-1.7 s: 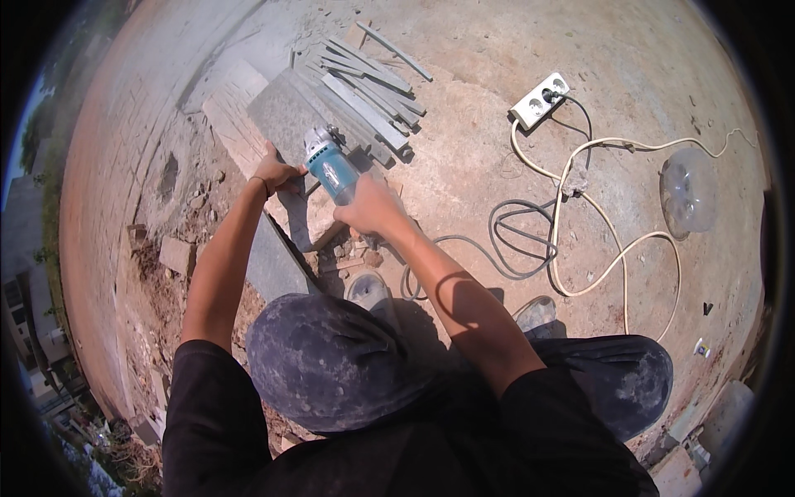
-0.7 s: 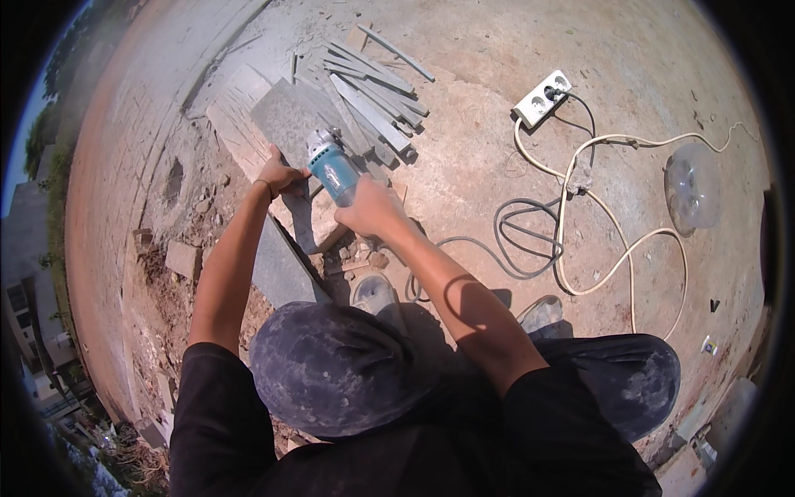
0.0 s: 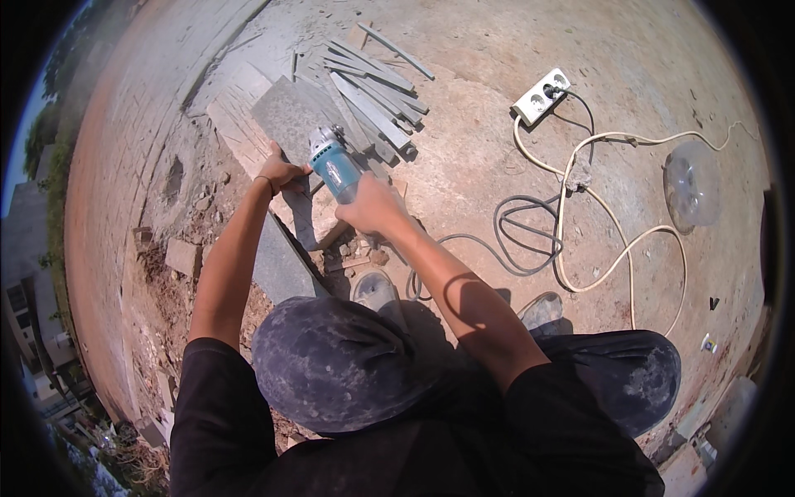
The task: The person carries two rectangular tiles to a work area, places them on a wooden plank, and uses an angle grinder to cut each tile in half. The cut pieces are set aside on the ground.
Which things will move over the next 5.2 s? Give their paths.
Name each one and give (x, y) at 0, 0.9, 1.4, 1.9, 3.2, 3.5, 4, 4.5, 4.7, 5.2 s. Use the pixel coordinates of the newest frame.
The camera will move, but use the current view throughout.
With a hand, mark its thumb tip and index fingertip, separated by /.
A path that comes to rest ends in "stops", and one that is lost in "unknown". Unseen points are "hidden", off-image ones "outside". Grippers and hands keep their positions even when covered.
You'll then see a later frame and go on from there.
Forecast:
teal angle grinder: (337, 170) (319, 149) (309, 135) (298, 122) (296, 59) (389, 14) (475, 25) (453, 18) (440, 22) (416, 26)
speckled gray stone tile: (288, 121) (279, 119) (277, 115) (270, 116) (295, 129) (296, 128) (296, 135) (239, 226) (233, 297) (240, 343)
left hand: (308, 169)/(270, 144) (311, 170)/(270, 146) (312, 173)/(273, 144) (318, 177)/(275, 149) (326, 174)/(277, 150) (324, 135)/(270, 134) (320, 125)/(264, 130) (253, 221)/(220, 215) (256, 296)/(211, 288) (293, 275)/(246, 286)
right hand: (346, 212)/(371, 185) (321, 188)/(350, 167) (310, 169)/(336, 154) (297, 155)/(321, 140) (290, 78)/(312, 75) (383, 31)/(404, 35) (474, 44)/(490, 53) (457, 36)/(473, 45) (447, 39)/(463, 47) (422, 46)/(441, 55)

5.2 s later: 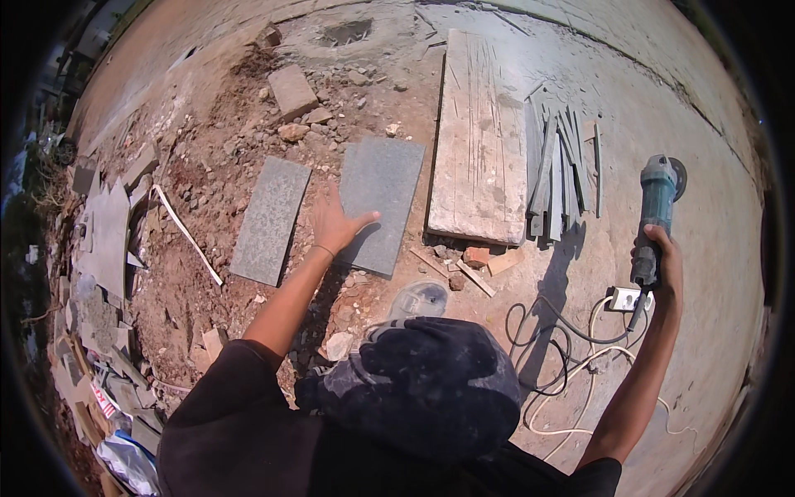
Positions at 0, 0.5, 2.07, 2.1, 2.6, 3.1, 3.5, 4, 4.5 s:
teal angle grinder: (656, 211) (661, 227) (676, 238) (676, 240) (678, 297) (670, 303) (663, 291) (656, 295) (654, 272)
gray stone tile: (383, 205) (393, 201) (427, 154) (440, 160) (512, 169) (496, 178) (501, 188) (505, 179) (512, 166)
left hand: (375, 216)/(325, 178) (395, 249)/(340, 231) (367, 42)/(367, 44) (392, 41)/(393, 45) (512, 81)/(511, 90) (495, 108)/(482, 100) (582, 150)/(580, 106) (484, 247)/(492, 206) (495, 215)/(499, 181)
right hand: (649, 226)/(643, 236) (654, 241)/(648, 251) (668, 248)/(658, 254) (669, 250)/(659, 257) (668, 312)/(661, 312) (657, 321)/(651, 322) (654, 311)/(648, 311) (645, 309)/(639, 311) (644, 289)/(638, 292)

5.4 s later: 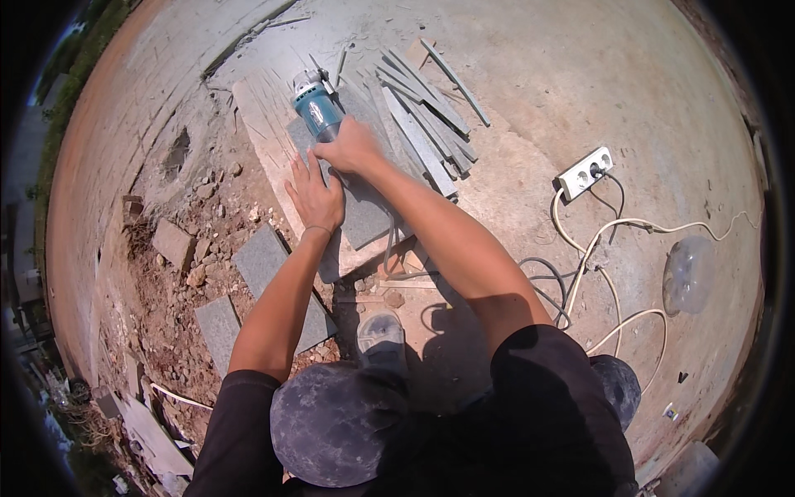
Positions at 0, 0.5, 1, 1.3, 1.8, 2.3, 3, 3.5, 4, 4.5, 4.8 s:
teal angle grinder: (320, 116) (317, 110) (320, 111) (320, 112) (323, 116) (325, 121) (333, 131) (338, 138) (343, 148) (350, 159) (355, 168)
right hand: (316, 148)/(348, 129) (313, 143)/(344, 124) (316, 147)/(346, 124) (317, 151)/(347, 126) (316, 154)/(350, 133) (315, 158)/(353, 140) (328, 172)/(361, 150) (336, 178)/(368, 154) (334, 184)/(371, 169) (351, 203)/(381, 176) (359, 213)/(387, 186)

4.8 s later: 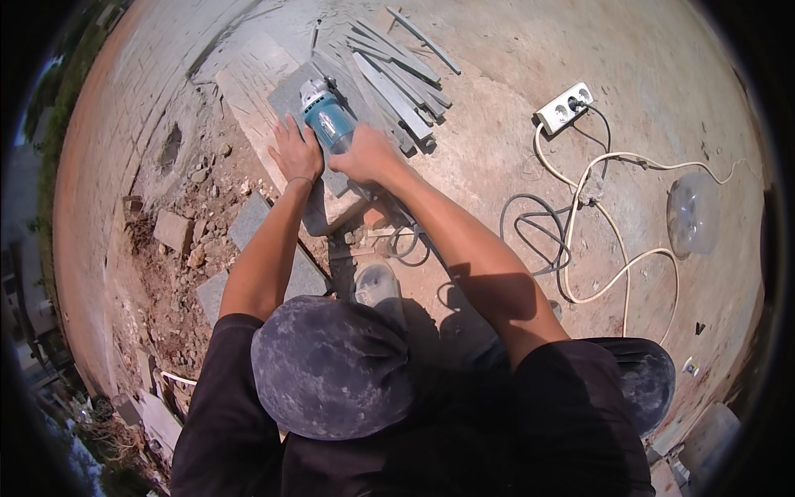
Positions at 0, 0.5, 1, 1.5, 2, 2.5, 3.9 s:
teal angle grinder: (330, 123) (338, 133) (347, 142) (355, 154) (366, 167) (372, 176) (382, 185)
right hand: (337, 163)/(364, 138) (346, 177)/(374, 149) (353, 189)/(383, 160) (364, 199)/(389, 177) (379, 215)/(402, 189) (382, 222)/(406, 202) (394, 231)/(415, 209)

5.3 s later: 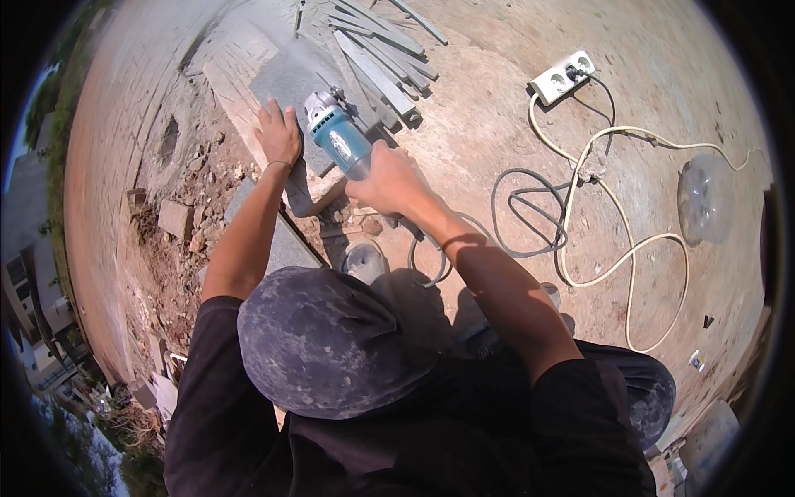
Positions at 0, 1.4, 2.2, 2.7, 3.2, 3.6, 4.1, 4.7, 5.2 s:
teal angle grinder: (342, 138) (307, 105) (292, 85) (283, 76) (276, 69) stops
right hand: (356, 185)/(381, 163) (317, 144)/(349, 120) (294, 117)/(330, 99) (287, 110)/(316, 91) (276, 103)/(308, 86) (277, 99)/(303, 82) stops

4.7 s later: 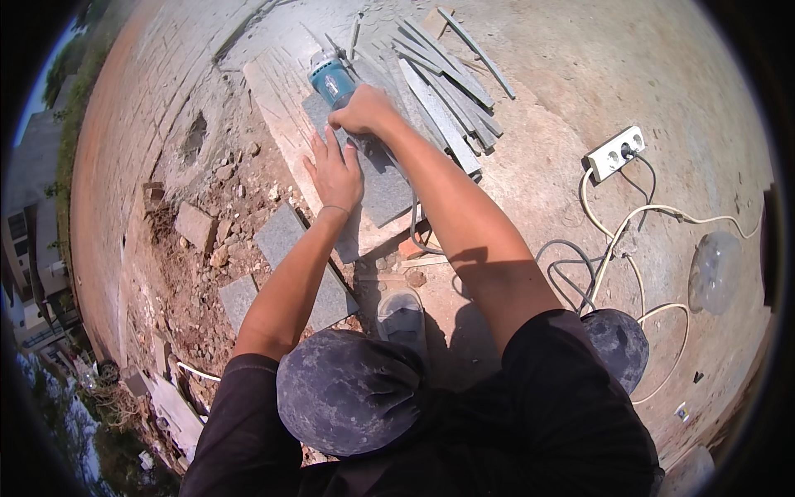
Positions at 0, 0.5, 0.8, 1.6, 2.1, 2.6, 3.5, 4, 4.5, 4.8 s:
teal angle grinder: (333, 83) (337, 88) (338, 91) (345, 97) (346, 100) (348, 103) (354, 110) (357, 113) (359, 119) (362, 120)
right hand: (333, 122)/(358, 107) (337, 128)/(363, 111) (336, 131)/(364, 113) (340, 135)/(370, 118) (345, 140)/(371, 123) (351, 142)/(378, 130) (354, 152)/(382, 134) (359, 152)/(387, 142) stops

